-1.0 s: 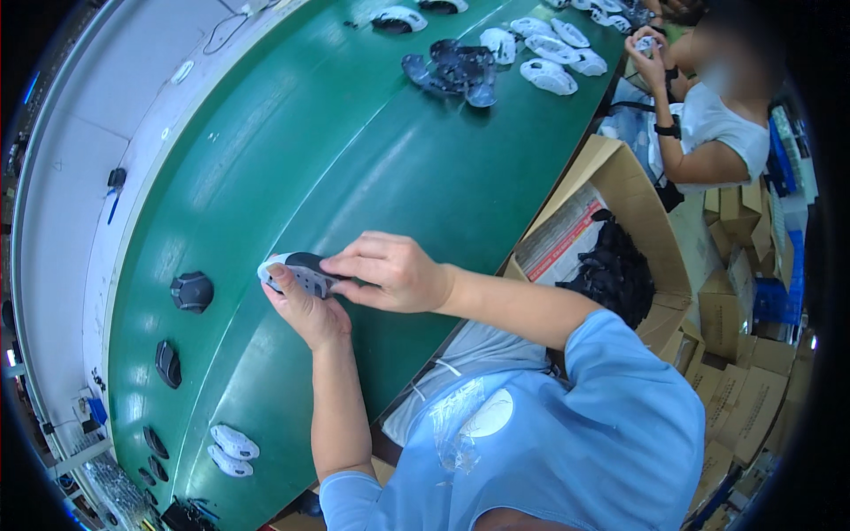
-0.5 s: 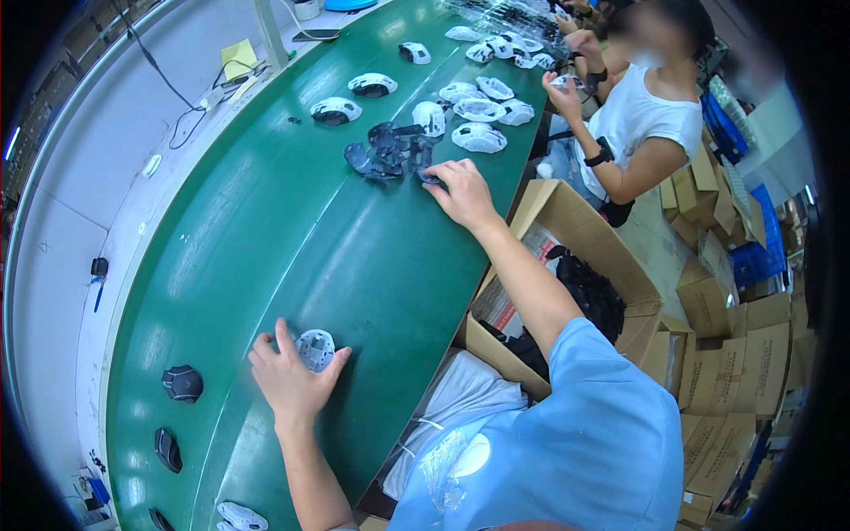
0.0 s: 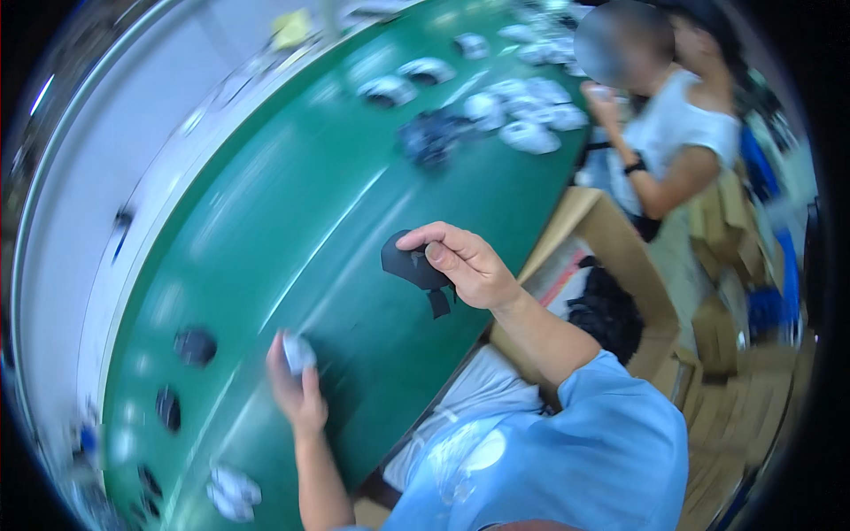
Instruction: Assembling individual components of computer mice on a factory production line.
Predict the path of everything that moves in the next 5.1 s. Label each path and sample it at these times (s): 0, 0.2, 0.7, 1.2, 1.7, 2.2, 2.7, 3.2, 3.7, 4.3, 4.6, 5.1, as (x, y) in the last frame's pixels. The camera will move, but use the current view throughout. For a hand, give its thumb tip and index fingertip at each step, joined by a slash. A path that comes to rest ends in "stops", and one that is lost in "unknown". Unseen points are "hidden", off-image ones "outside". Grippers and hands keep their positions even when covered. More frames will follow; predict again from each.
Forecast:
white mouse body with black sides: (297, 354) (315, 324) (324, 333) (313, 337) (315, 341) (310, 332) (318, 330) (311, 329) (313, 341) stops
black mouse top cover: (417, 267) (323, 324) (330, 325) (312, 331) (315, 336) (314, 328) (322, 326) (313, 324) (312, 337) stops
left hand: (316, 364)/(277, 333) (290, 346)/(314, 281) (309, 357)/(313, 293) (275, 331)/(298, 286) (276, 342)/(304, 300) (266, 349)/(299, 293) (280, 349)/(308, 289) (300, 321)/(311, 289) (281, 348)/(296, 306) (275, 341)/(288, 303) (280, 338)/(293, 303) (279, 341)/(295, 302)
right hand: (425, 259)/(406, 241) (330, 321)/(312, 300) (341, 334)/(320, 303) (348, 335)/(334, 281) (346, 355)/(326, 302) (340, 346)/(331, 305) (348, 346)/(335, 310) (344, 334)/(319, 313) (347, 346)/(325, 301) (343, 339)/(343, 320) (347, 343)/(343, 322) (352, 337)/(339, 342)

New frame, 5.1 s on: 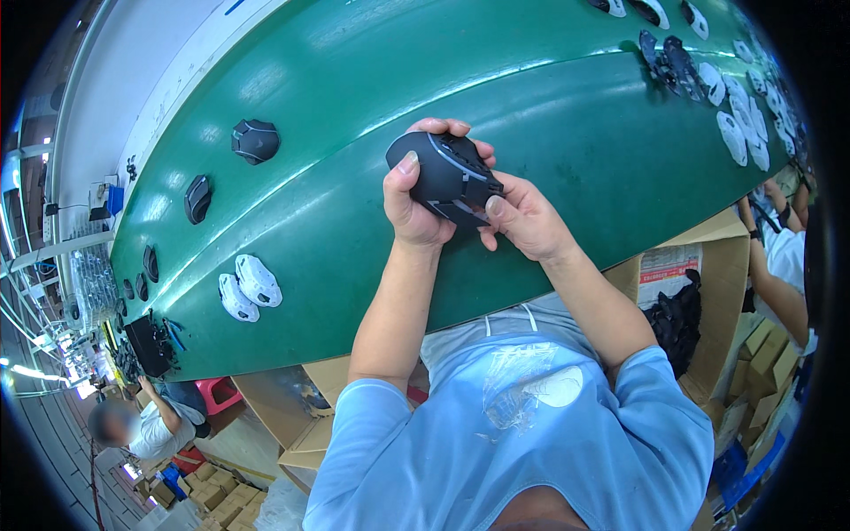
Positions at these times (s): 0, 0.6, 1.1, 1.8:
black mouse top cover: (444, 174) (456, 162) (527, 147) (465, 167)
left hand: (401, 158)/(442, 120) (399, 159)/(454, 122) (352, 156)/(444, 113) (395, 177)/(450, 116)
right hand: (490, 196)/(464, 192) (470, 190)/(475, 128) (535, 161)/(536, 108) (471, 199)/(481, 154)

